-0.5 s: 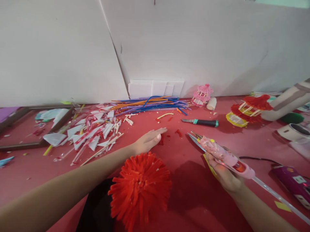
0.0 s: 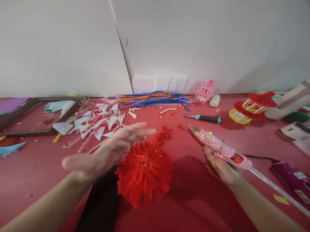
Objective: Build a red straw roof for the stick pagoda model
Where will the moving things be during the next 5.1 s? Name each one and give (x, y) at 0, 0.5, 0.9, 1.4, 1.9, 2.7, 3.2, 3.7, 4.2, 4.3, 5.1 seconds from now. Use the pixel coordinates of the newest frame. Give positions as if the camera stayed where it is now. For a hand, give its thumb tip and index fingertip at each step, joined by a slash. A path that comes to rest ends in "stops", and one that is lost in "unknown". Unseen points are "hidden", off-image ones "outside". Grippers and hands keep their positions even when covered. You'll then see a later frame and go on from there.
pink hot glue gun: hidden hidden (208, 218) (209, 221) (213, 217) (209, 213) (193, 166) (190, 171) stops
pagoda model with red straw roof: (145, 171) (150, 169) (150, 172) (148, 172) (148, 172) (146, 175) (136, 165) (137, 169) (137, 172) stops
short red straw piece: hidden hidden hidden hidden hidden hidden hidden (168, 133) (171, 126) (168, 123) (162, 141)

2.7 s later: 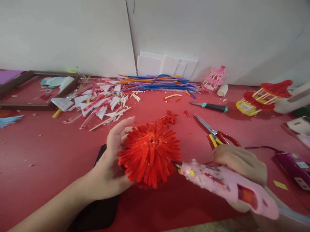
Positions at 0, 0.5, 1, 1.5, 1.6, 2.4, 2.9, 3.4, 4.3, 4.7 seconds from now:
pink hot glue gun: (224, 184) (199, 147) (198, 149) (198, 149) (198, 149) (198, 149) (198, 149) (198, 149) hidden hidden
pagoda model with red straw roof: (150, 151) (141, 140) (143, 143) (143, 144) (143, 144) (143, 144) (143, 144) (143, 144) (144, 145) (148, 147)
short red straw piece: hidden hidden (171, 119) (177, 109) (175, 104) (179, 104) (176, 129) (174, 145) (166, 147) (167, 143)
left hand: (146, 169)/(134, 118) (141, 153)/(129, 112) (141, 157)/(128, 110) (102, 117)/(109, 93) (116, 105)/(121, 95) (173, 103)/(172, 107) (161, 115)/(169, 129) (151, 121)/(164, 103) (143, 139)/(167, 121) (147, 147)/(161, 153)
right hand: (220, 162)/(218, 171) (213, 147)/(201, 139) (171, 124)/(173, 121) (179, 109)/(179, 112) (180, 105)/(180, 109) (186, 99)/(180, 112) (185, 125)/(179, 131) (184, 144)/(180, 151) (173, 152)/(170, 153) (173, 154)/(171, 154)

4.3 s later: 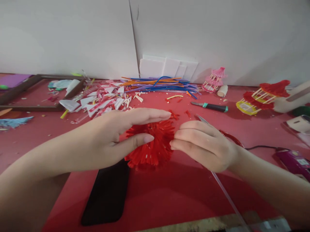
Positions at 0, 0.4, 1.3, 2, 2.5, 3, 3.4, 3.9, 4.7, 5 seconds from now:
pagoda model with red straw roof: (150, 140) (154, 142) (155, 145) (155, 144) (155, 144) (154, 143) (154, 143) (154, 144) (152, 138) (152, 138)
left hand: (149, 135)/(171, 118) (153, 142)/(166, 148) (156, 143)/(167, 145) (155, 141)/(166, 146) (156, 143)/(166, 147) (156, 143)/(166, 148) (155, 142)/(165, 148) (155, 142)/(163, 148) (153, 144)/(171, 121) (149, 138)/(168, 127)
right hand: (177, 147)/(174, 148) (178, 149)/(175, 150) (176, 149)/(175, 154) (175, 149)/(175, 155) (174, 147)/(172, 147) (174, 147)/(171, 149) (176, 147)/(173, 149) (174, 148)/(172, 148) (183, 149)/(178, 149) (190, 111)/(185, 111)

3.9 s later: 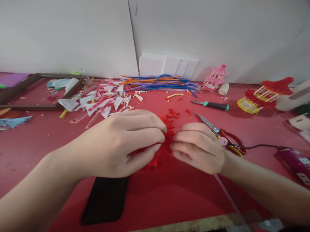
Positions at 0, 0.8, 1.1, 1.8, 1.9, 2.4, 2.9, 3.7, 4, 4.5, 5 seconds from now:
short red straw piece: hidden hidden hidden hidden hidden hidden (163, 118) (155, 107) (158, 116) (163, 140) (173, 144)
left hand: (155, 142)/(163, 149) (153, 144)/(171, 120) (149, 138)/(168, 127) (150, 129)/(166, 120) (149, 123)/(164, 116) (150, 125)/(158, 122) (150, 138)/(159, 125) (154, 111)/(151, 104) (152, 111)/(151, 115) (154, 126)/(153, 140) (161, 131)/(165, 139)
right hand: (174, 148)/(172, 148) (184, 149)/(178, 149) (191, 110)/(185, 110) (174, 116)/(169, 116) (176, 115)/(171, 114) (176, 114)/(170, 116) (166, 116)/(161, 118) (162, 104)/(155, 107) (164, 114)/(159, 122) (166, 143)/(171, 150) (180, 148)/(179, 151)

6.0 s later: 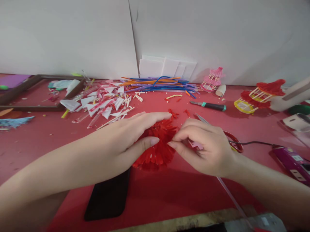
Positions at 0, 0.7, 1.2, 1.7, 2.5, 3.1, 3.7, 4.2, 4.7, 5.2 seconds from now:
pink hot glue gun: (196, 144) (196, 144) (196, 144) (196, 144) (196, 144) (196, 144) (206, 136) (229, 167) (219, 173) (221, 174)
short red straw piece: (168, 141) (170, 148) (169, 151) (168, 151) (166, 149) hidden hidden hidden hidden hidden
left hand: (153, 141)/(170, 119) (161, 141)/(170, 119) (162, 140)/(167, 119) (162, 140)/(166, 120) (161, 135)/(173, 129) (163, 135)/(161, 123) (159, 140)/(158, 123) (154, 137)/(156, 122) (152, 140)/(155, 124) (152, 140)/(154, 124)
right hand: (173, 142)/(177, 148) (178, 152)/(177, 155) (176, 154)/(176, 157) (175, 154)/(177, 159) (174, 157)/(170, 151) (208, 139)/(200, 133) (211, 141)/(204, 131) (211, 161)/(209, 155) (212, 161)/(208, 161) (216, 166)/(209, 165)

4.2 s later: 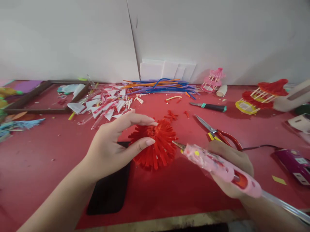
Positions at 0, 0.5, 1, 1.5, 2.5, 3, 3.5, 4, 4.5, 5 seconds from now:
pink hot glue gun: (219, 168) (209, 173) (211, 174) (212, 168) (218, 146) stops
short red straw piece: hidden hidden hidden hidden (170, 121) (175, 111) (186, 122) (172, 146) (169, 144) (170, 145)
left hand: (151, 138)/(152, 124) (149, 141)/(151, 126) (149, 140)/(150, 126) (148, 139)/(148, 126) (130, 61)/(136, 59) (167, 108)/(171, 110) (184, 117)/(177, 124) (159, 126)/(161, 107) (159, 137)/(167, 115) (160, 135)/(165, 119)
right hand: (207, 162)/(204, 156) (208, 162)/(203, 162) (211, 167)/(204, 165) (216, 161)/(208, 155) (171, 122)/(171, 124) (175, 116)/(174, 118) (189, 126)/(188, 127) (179, 149)/(175, 154) (175, 152)/(171, 156) (175, 152)/(172, 157)

